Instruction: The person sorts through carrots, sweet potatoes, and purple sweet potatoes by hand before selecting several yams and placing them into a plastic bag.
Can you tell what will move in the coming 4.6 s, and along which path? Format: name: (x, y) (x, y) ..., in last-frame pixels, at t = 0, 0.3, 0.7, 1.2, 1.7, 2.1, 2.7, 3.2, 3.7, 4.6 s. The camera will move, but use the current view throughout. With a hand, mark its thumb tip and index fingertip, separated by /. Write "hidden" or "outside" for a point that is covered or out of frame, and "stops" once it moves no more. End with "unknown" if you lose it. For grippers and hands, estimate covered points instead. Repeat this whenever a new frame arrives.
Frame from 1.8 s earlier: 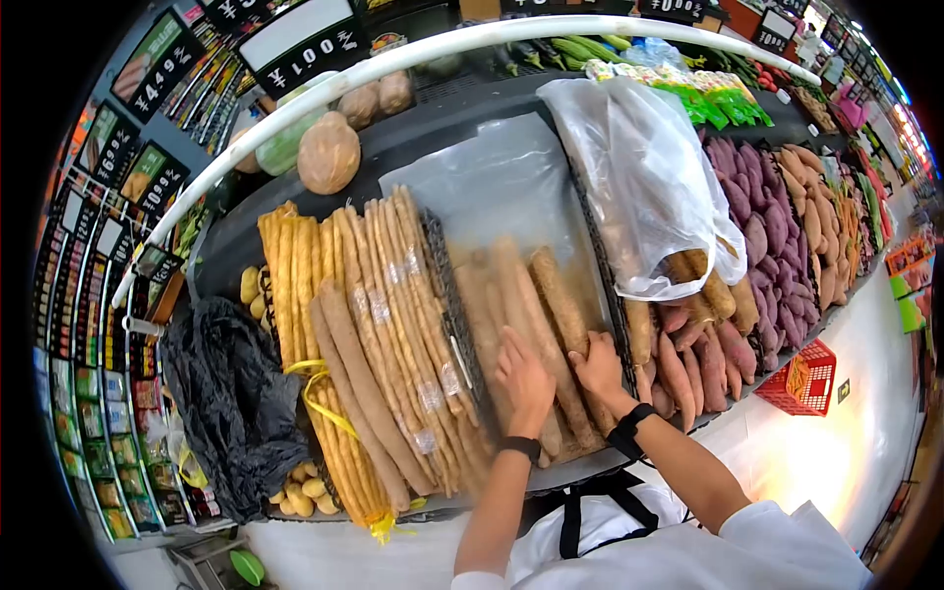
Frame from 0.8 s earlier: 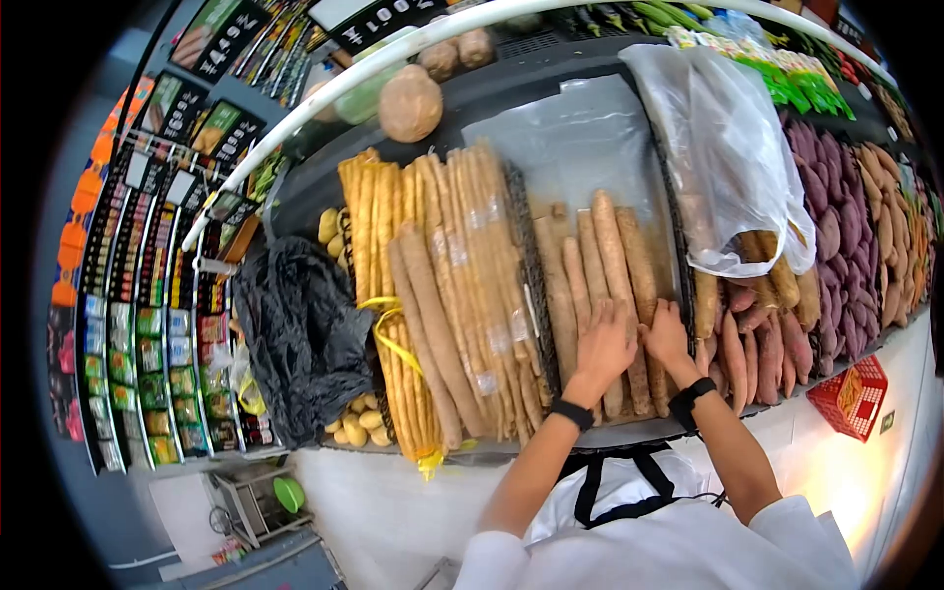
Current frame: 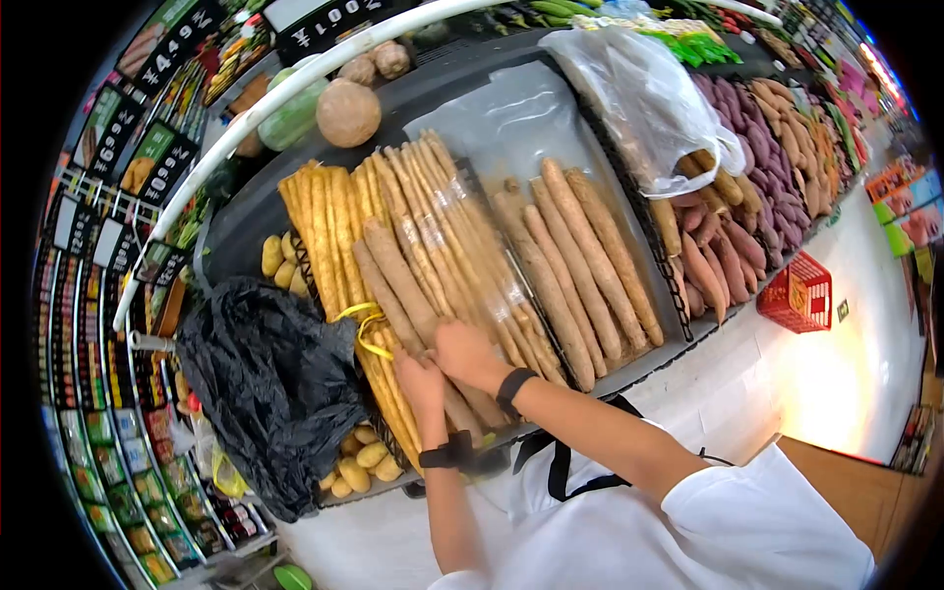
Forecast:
pale thick yam: (417, 307) (417, 300) (416, 304) (422, 307) (441, 321) (561, 239) (539, 282) stops
pale curved yam: (398, 322) (395, 311) (398, 315) (398, 320) (420, 335) (428, 335) (409, 328) (558, 260) (588, 251) (583, 254)
left hand: (421, 347)/(397, 340) (417, 331)/(398, 335) (420, 332)/(400, 331) (417, 352)/(403, 336) (450, 394)/(428, 371) (454, 347)/(424, 348) (458, 349)/(433, 350) (591, 265)/(564, 268) (619, 245)/(605, 238) (687, 225)/(669, 233)
right hand: (430, 345)/(448, 340) (432, 337)/(444, 338) (429, 336)/(445, 335) (424, 345)/(440, 324) (441, 324)/(458, 316) (578, 240)/(576, 240) (556, 292)/(570, 290) (656, 254)/(654, 254) (746, 228)/(748, 226) (751, 187)/(746, 185)

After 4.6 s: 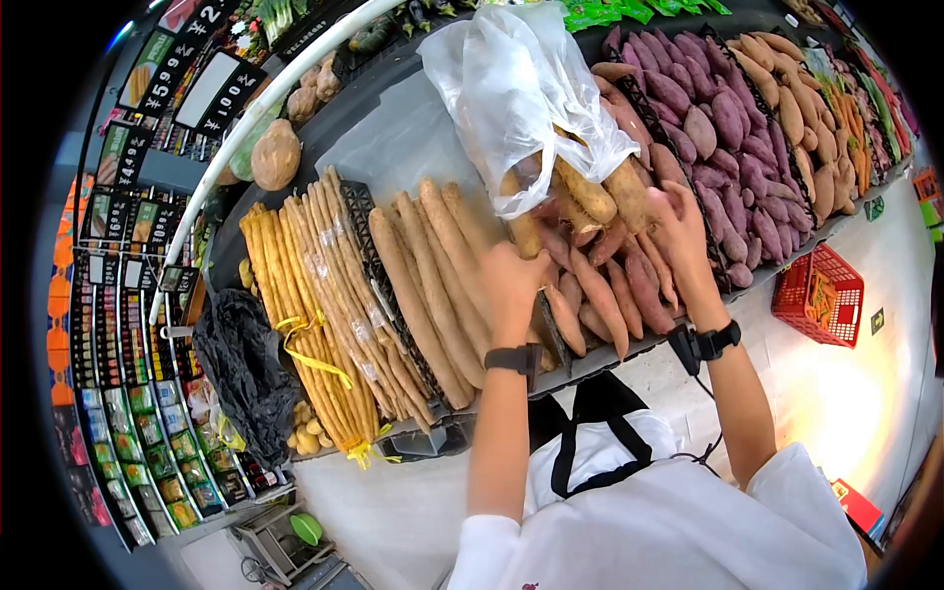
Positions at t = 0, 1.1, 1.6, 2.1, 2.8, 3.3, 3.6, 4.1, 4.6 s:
long golden-brown yam: (516, 211) (542, 408) (514, 418) (486, 323) (500, 250) stops
thick speckled brown yam: (625, 189) (625, 189) (625, 189) (625, 189) (625, 189) (625, 189) (625, 188) (635, 232) (650, 261)
left hand: (543, 249)/(522, 259) (574, 511)/(561, 498) (545, 521)/(533, 509) (532, 424)/(519, 415) (549, 351)/(537, 352) (527, 312)/(525, 308) (580, 242)/(581, 237) (628, 255)/(628, 247) (620, 278)/(626, 266)
right hand: (638, 193)/(652, 185) (571, 460)/(571, 438) (538, 479)/(539, 454) (514, 364)/(514, 354) (608, 347)/(610, 343) (653, 219)/(672, 208) (634, 197)/(642, 212) (669, 292)/(671, 287) (679, 367)/(674, 355)

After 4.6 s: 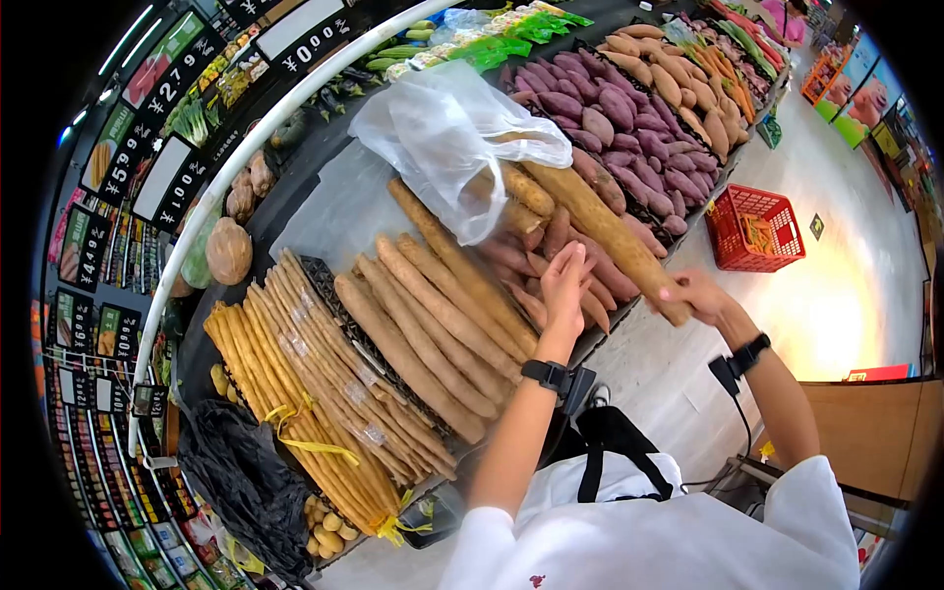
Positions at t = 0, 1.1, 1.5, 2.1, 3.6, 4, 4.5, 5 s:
thick speckled brown yam: (597, 221) (507, 359) (457, 284) (445, 292) stops
slender golden-brown yam: (525, 189) (525, 189) (525, 189) (525, 189) (568, 285) (608, 350) (494, 312) (470, 272)
left hand: (579, 244)/(580, 239) (511, 376)/(516, 365) (450, 295)/(453, 288) (473, 316)/(449, 285) (552, 255)/(554, 257) (621, 361)/(619, 354) (486, 290)/(487, 296) (456, 290)/(438, 267)
right hand: (660, 291)/(650, 291) (602, 456)/(603, 429) (507, 391)/(532, 375) (544, 231)/(554, 215) (644, 388)/(643, 359) (680, 462)/(686, 434) (566, 427)/(572, 396) (541, 370)/(541, 339)

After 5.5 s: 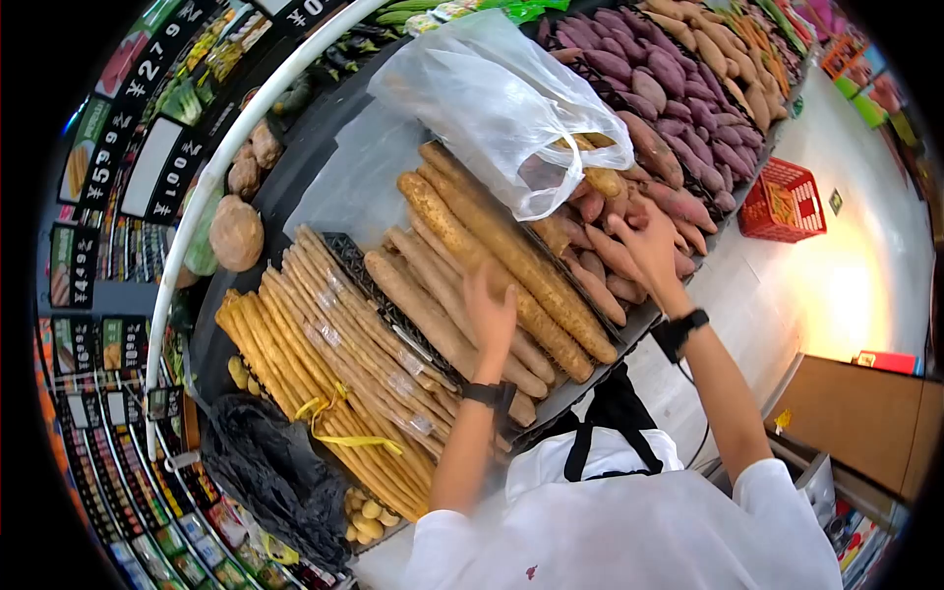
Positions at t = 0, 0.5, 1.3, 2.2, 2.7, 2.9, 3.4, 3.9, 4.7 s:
thick rough brown yam: (602, 177) (600, 176) (663, 240) (648, 355) (538, 278) (525, 255) (514, 238) stops
long curved brown yam: hidden hidden hidden (624, 172) (624, 172) (624, 172) (624, 172) (630, 174) (695, 267)
left hand: (511, 284)/(487, 257) (552, 271)/(535, 256) (614, 205)/(612, 204) (655, 387)/(650, 364) (528, 285)/(527, 277) (497, 260)/(486, 250) (560, 251)/(560, 233) (615, 211)/(609, 202) (675, 239)/(675, 238)
right hand: (611, 215)/(628, 194) (609, 185)/(614, 187) (718, 327)/(715, 301) (709, 463)/(721, 434) (619, 409)/(626, 376) (610, 357)/(624, 327) (626, 253)/(634, 215) (635, 195)/(646, 183) (742, 364)/(757, 348)

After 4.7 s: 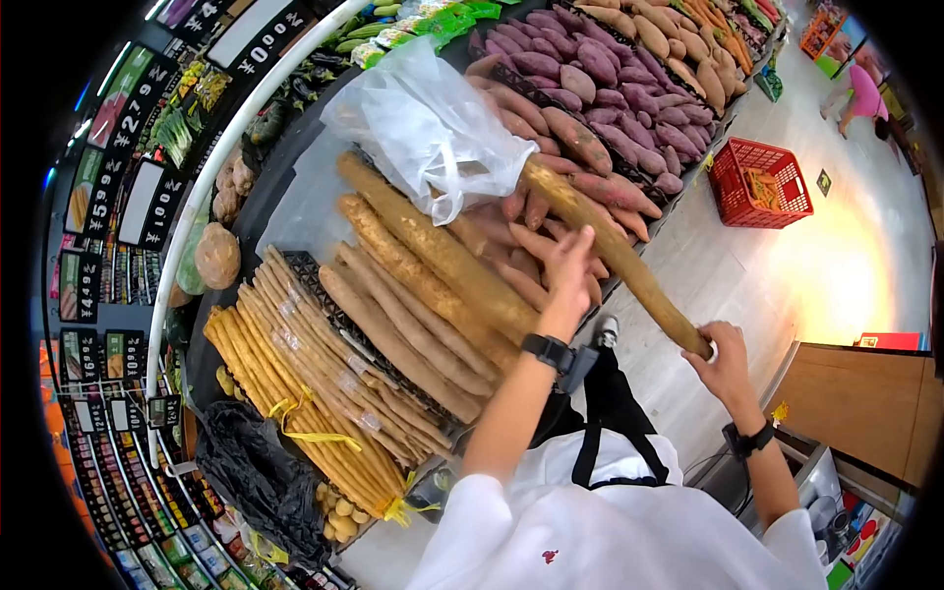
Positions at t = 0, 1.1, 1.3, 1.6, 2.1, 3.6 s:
long curved brown yam: (612, 251) (436, 291) (422, 265) (436, 270) (436, 270) hidden
long tapered brown yam: (469, 236) (469, 236) (469, 236) (469, 236) (457, 219) (492, 379)
left hand: (589, 225)/(593, 225) (421, 269)/(425, 270) (412, 257)/(404, 257) (426, 275)/(407, 265) (443, 180)/(415, 156) (514, 393)/(518, 381)
right hand: (686, 353)/(701, 333) (522, 396)/(534, 381) (510, 361)/(523, 355) (512, 272)/(512, 253) (463, 232)/(475, 226) (619, 493)/(619, 481)

